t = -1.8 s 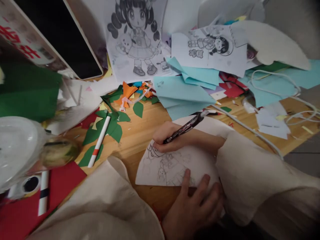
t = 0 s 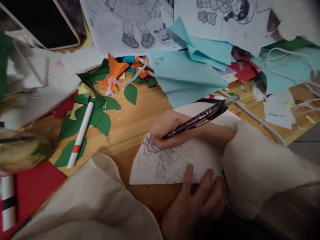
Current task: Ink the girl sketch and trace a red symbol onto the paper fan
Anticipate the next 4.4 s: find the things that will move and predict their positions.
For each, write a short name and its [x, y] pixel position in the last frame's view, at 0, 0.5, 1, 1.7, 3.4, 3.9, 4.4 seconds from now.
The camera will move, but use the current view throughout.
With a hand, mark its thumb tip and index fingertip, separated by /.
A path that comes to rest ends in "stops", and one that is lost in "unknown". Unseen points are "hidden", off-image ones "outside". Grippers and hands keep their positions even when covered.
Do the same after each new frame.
black pen: [197, 119] [199, 120] [199, 119] [199, 118] [186, 95] [188, 107] [186, 100]
right hand: [153, 140]/[171, 137] [153, 140]/[172, 137] [154, 139]/[171, 136] [154, 139]/[172, 139] [150, 116]/[163, 115] [148, 105]/[147, 123] [147, 97]/[148, 117]

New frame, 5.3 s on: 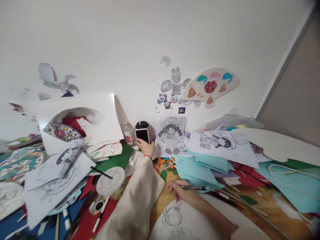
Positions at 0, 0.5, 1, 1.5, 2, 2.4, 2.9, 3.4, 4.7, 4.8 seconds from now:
black pen: [190, 187] [192, 190] [196, 195] [198, 199] [194, 198] stops
right hand: [171, 180]/[170, 193] [171, 183]/[171, 195] [172, 192]/[174, 203] [173, 206]/[177, 203] [170, 209]/[182, 211] [171, 210]/[181, 213] [171, 210]/[182, 213] [172, 208]/[183, 211] stops

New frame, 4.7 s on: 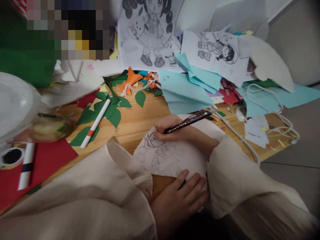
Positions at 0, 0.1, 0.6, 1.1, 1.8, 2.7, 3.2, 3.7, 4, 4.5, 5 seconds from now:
black pen: [187, 122] [187, 122] [187, 121] [187, 120] [188, 121] [186, 117] [180, 114] [180, 112] [180, 111] [183, 108] [184, 108]
right hand: [154, 133]/[168, 134] [154, 133]/[169, 134] [154, 133]/[168, 134] [155, 133]/[169, 133] [156, 134]/[168, 134] [154, 134]/[162, 129] [151, 134]/[164, 133] [151, 131]/[165, 134] [153, 131]/[167, 133] stops

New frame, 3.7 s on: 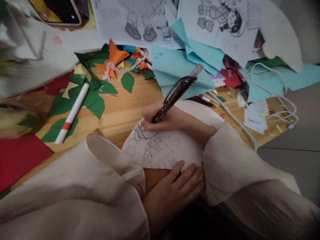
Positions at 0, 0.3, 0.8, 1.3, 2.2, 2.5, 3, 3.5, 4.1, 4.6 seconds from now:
black pen: [174, 96] [174, 95] [178, 91] [179, 91] [183, 89] [183, 89] [182, 87] [181, 86] [182, 82] [184, 84]
right hand: [141, 121]/[156, 124] [143, 121]/[158, 122] [144, 121]/[160, 121] [143, 120]/[160, 120] [143, 117]/[160, 117] [143, 117]/[159, 117] [144, 118]/[160, 119] [144, 119]/[160, 118] [146, 119]/[162, 118] [146, 120]/[164, 118]

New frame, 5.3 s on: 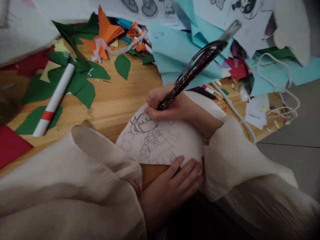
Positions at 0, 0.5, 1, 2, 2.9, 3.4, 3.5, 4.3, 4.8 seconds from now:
black pen: [194, 68] [196, 67] [197, 63] [194, 64] stops

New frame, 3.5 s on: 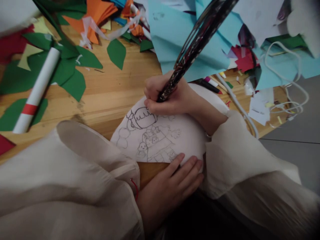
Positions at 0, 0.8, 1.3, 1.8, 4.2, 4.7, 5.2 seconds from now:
black pen: [197, 45] [197, 46] [198, 47] [196, 47] [179, 51] [181, 48] [179, 51]
right hand: [143, 104]/[167, 100] [143, 101]/[164, 98] [146, 100]/[167, 98] [142, 104]/[164, 99] [148, 84]/[166, 84] [150, 84]/[168, 85] [149, 86]/[166, 86]

